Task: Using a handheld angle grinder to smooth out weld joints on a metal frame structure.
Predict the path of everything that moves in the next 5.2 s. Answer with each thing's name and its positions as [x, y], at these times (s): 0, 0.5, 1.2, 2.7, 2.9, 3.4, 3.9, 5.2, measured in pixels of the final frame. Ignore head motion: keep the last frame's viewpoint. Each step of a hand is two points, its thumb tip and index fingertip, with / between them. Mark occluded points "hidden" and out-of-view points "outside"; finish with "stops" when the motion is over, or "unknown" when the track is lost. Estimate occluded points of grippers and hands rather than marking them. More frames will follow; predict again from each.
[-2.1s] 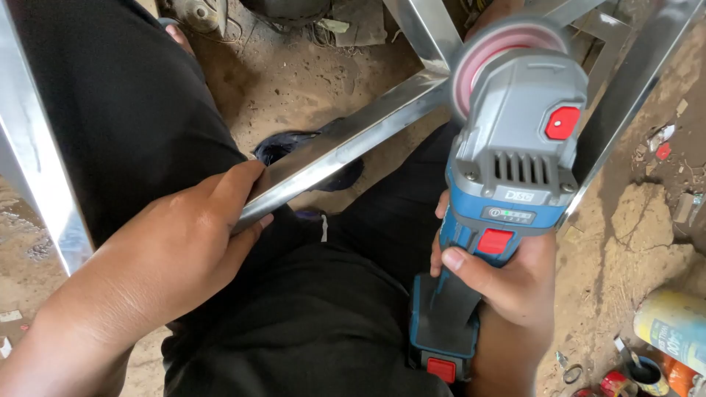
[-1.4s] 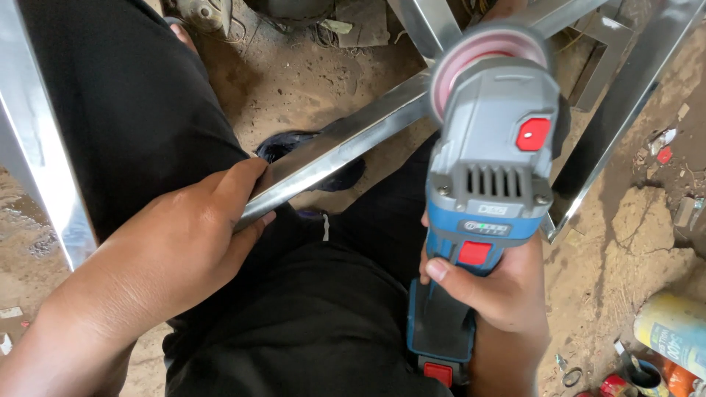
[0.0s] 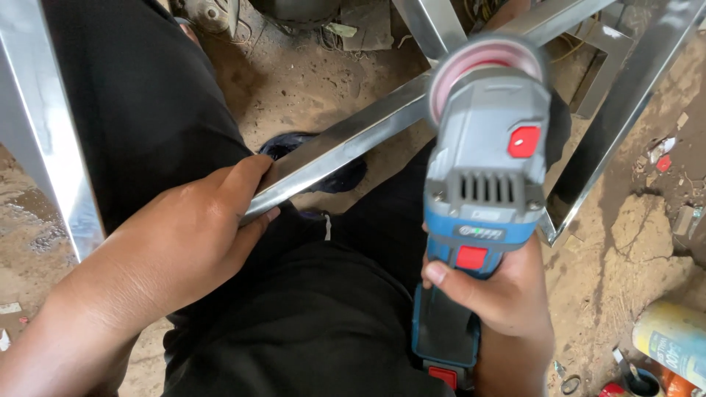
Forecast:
blue and gray cordless angle grinder: [480, 213] [463, 229] [420, 246] [406, 249] [371, 266] [369, 267] [379, 259] [364, 267]
steel frame with X brace: [463, 75] [466, 69] [470, 67] [471, 69] stops
right hand: [428, 263]/[440, 222] [415, 279]/[425, 251] [392, 302]/[395, 248] [381, 307]/[383, 242] [363, 326]/[363, 241] [359, 326]/[359, 256] [366, 320]/[372, 238] [360, 325]/[356, 240]

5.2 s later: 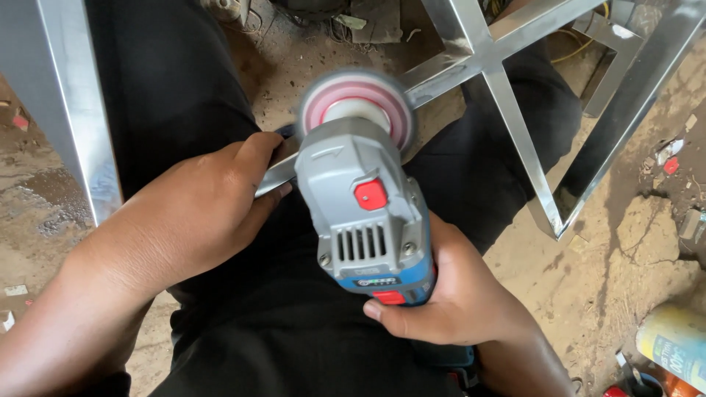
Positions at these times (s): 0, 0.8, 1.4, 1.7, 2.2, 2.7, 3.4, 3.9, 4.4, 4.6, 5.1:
blue and gray cordless angle grinder: [373, 248] [395, 248] [384, 251] [420, 230] [435, 226] [420, 232] [614, 222] [699, 169] [651, 110] [661, 90] [592, 92]
steel frame with X brace: [489, 53] [485, 51] [486, 53] [484, 54] [485, 53] [488, 58] [491, 53] [475, 70] [443, 84] [445, 77] [456, 42]
left hand: [286, 196]/[276, 165] [278, 196]/[274, 161] [278, 194]/[274, 164] [274, 201]/[272, 163] [272, 202]/[273, 164] [276, 200]/[275, 167] [273, 189]/[271, 149] [258, 194]/[262, 143] [251, 208]/[238, 158] [258, 200]/[241, 143] [201, 77]/outside
right hand: [368, 304]/[365, 222] [380, 307]/[385, 238] [373, 310]/[377, 235] [395, 291]/[397, 233] [403, 280]/[409, 232] [394, 285]/[400, 220] [561, 279]/[559, 185] [679, 232]/[638, 123] outside/[575, 83] outside/[585, 74] [672, 104]/[537, 74]

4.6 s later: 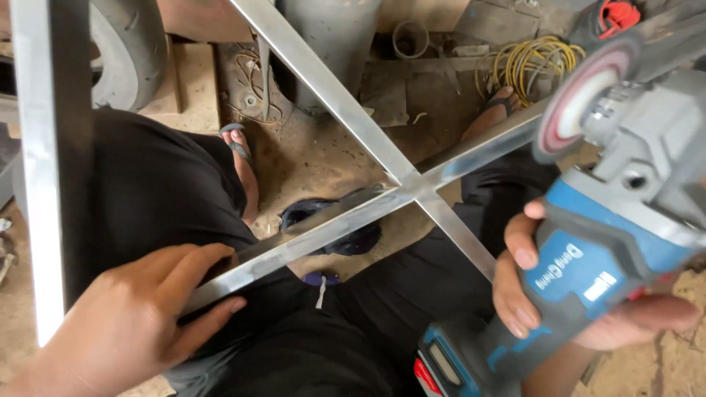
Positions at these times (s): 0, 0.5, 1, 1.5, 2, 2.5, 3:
blue and gray cordless angle grinder: [596, 243] [541, 225] [566, 249] [615, 291] [619, 299] [598, 276] [579, 271]
steel frame with X brace: [417, 186] [407, 177] [416, 172] [398, 198] [385, 198] [360, 188] [337, 186]
left hand: [236, 305]/[224, 254] [171, 231]/[152, 168] [104, 162]/[77, 136] [76, 234]/[50, 212] [66, 260]/[48, 214] [62, 224]/[47, 256] [42, 217]/[31, 245]
right hand: [689, 312]/[528, 213] [615, 251]/[493, 199] [622, 294]/[512, 225] [672, 351]/[563, 250] [672, 371]/[571, 268] [639, 324]/[550, 250] [618, 314]/[536, 240]

